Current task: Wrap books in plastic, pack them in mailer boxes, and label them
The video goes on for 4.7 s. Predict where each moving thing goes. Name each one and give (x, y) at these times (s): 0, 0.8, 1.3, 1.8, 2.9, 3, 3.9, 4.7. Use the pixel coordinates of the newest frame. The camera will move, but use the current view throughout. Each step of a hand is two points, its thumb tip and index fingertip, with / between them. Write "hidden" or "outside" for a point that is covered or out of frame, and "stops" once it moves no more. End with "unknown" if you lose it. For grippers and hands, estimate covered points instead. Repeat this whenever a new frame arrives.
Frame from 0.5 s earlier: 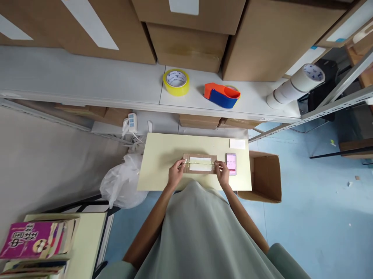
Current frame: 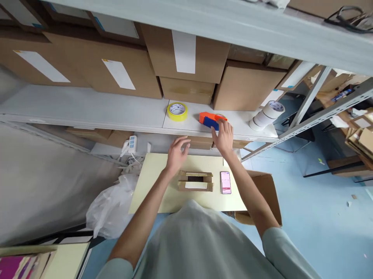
orange and blue tape dispenser: (212, 121) (204, 165) (198, 183) (197, 189) (194, 206) (200, 199) (194, 179) (191, 180)
left hand: (188, 145)/(191, 143) (166, 176)/(170, 172) (168, 193)/(167, 187) (164, 198)/(167, 194) (166, 197)/(170, 202) (164, 193)/(169, 197) (172, 179)/(175, 183) (180, 186)/(177, 172)
right hand: (213, 129)/(215, 123) (195, 173)/(199, 167) (190, 193)/(192, 186) (186, 201)/(190, 194) (183, 206)/(197, 205) (185, 201)/(200, 201) (178, 179)/(193, 181) (176, 180)/(191, 181)

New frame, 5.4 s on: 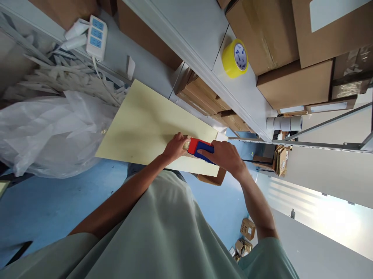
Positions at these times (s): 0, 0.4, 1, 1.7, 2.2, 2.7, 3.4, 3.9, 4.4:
small cardboard mailer box: (188, 145) (195, 149) (194, 150) (199, 150) (198, 150) (198, 151) (196, 156) (181, 143) (184, 149)
orange and blue tape dispenser: (200, 149) (213, 155) (205, 154) (223, 158) (214, 156) (214, 157) (216, 155) (201, 155) (202, 164)
left hand: (186, 149)/(190, 143) (187, 151)/(190, 143) (183, 150)/(184, 142) (185, 144)/(181, 142) (186, 144)/(179, 141) (185, 148)/(180, 143) (178, 153)/(179, 149) (161, 153)/(158, 150) (180, 155)/(179, 143)
right hand: (199, 150)/(212, 153) (209, 155)/(219, 157) (205, 154)/(209, 152) (222, 157)/(224, 157) (215, 157)/(215, 158) (212, 160)/(209, 159) (217, 155)/(213, 158) (202, 157)/(198, 158) (202, 168)/(203, 166)

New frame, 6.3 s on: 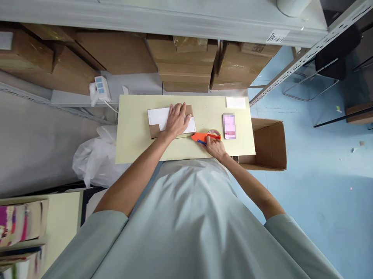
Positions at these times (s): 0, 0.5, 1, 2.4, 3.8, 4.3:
orange and blue tape dispenser: (205, 138) (194, 151) (204, 141) (179, 154) (203, 129) (193, 146)
left hand: (190, 115)/(187, 103) (194, 122)/(196, 119) (194, 125)/(196, 121) (187, 121)/(190, 116) (194, 127)/(197, 121) (191, 125)/(189, 118)
right hand: (202, 143)/(208, 138) (199, 151)/(198, 148) (209, 138)/(210, 136) (186, 149)/(182, 151) (210, 126)/(210, 122) (204, 141)/(198, 140)

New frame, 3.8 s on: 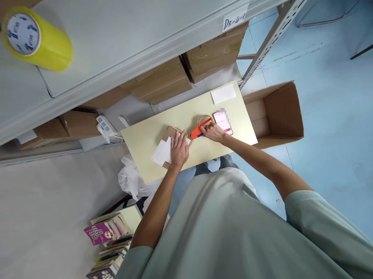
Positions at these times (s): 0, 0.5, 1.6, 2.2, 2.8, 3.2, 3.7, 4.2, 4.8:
small cardboard mailer box: (171, 148) (166, 150) (165, 151) (164, 153) (161, 154) (155, 175) (155, 175) (170, 152) (178, 148)
orange and blue tape dispenser: (201, 128) (197, 149) (198, 134) (202, 131) (191, 132) (132, 40) (121, 16) (128, 15) (128, 15)
left hand: (187, 143)/(189, 134) (183, 143)/(181, 134) (188, 150)/(187, 140) (188, 152)/(190, 144) (187, 153)/(188, 143) (104, 77)/(114, 72) (118, 113)/(128, 107) (154, 134)/(153, 132) (156, 146)/(164, 146)
right hand: (203, 132)/(203, 126) (202, 150)/(197, 149) (201, 138)/(198, 135) (205, 137)/(202, 133) (187, 139)/(192, 134) (132, 68)/(137, 48) (134, 44)/(129, 19) unknown

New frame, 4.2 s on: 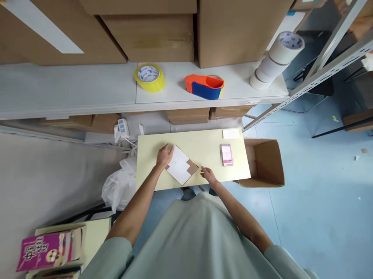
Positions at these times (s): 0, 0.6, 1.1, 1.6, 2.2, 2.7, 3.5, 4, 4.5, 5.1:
small cardboard mailer box: (181, 165) (195, 162) (197, 165) (198, 167) (194, 161) (191, 162) (185, 161) stops
left hand: (173, 147)/(171, 145) (178, 156)/(180, 158) (182, 166)/(184, 170) (184, 167)/(184, 173) (181, 168)/(182, 161) (176, 176)/(177, 169) (202, 152)/(203, 147) (221, 143)/(219, 135) (224, 140)/(222, 132) (226, 132)/(224, 133)

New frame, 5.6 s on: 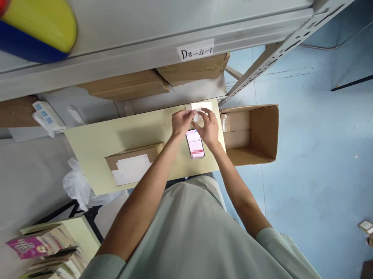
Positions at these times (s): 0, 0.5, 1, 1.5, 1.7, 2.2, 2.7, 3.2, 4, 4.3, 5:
white shipping label: (201, 109) (218, 106) (222, 111) (238, 129) (228, 143) (171, 172) (126, 195) (65, 226) (43, 251) (41, 267) (57, 253)
left hand: (196, 108)/(194, 115) (206, 117)/(210, 107) (206, 122)/(212, 107) (206, 125)/(208, 110) (202, 146)/(204, 140) (152, 199)/(162, 199) (100, 231)/(113, 224) (25, 276)/(47, 265) (38, 277)/(53, 270) (57, 277)/(70, 270) (57, 259)/(67, 252)
right hand: (193, 119)/(195, 112) (230, 110)/(226, 112) (233, 116)/(229, 122) (247, 135)/(242, 138) (237, 149)/(232, 153) (199, 171)/(203, 173) (155, 193)/(170, 192) (97, 222)/(127, 212) (60, 260)/(77, 249) outside (53, 274)/(73, 267)

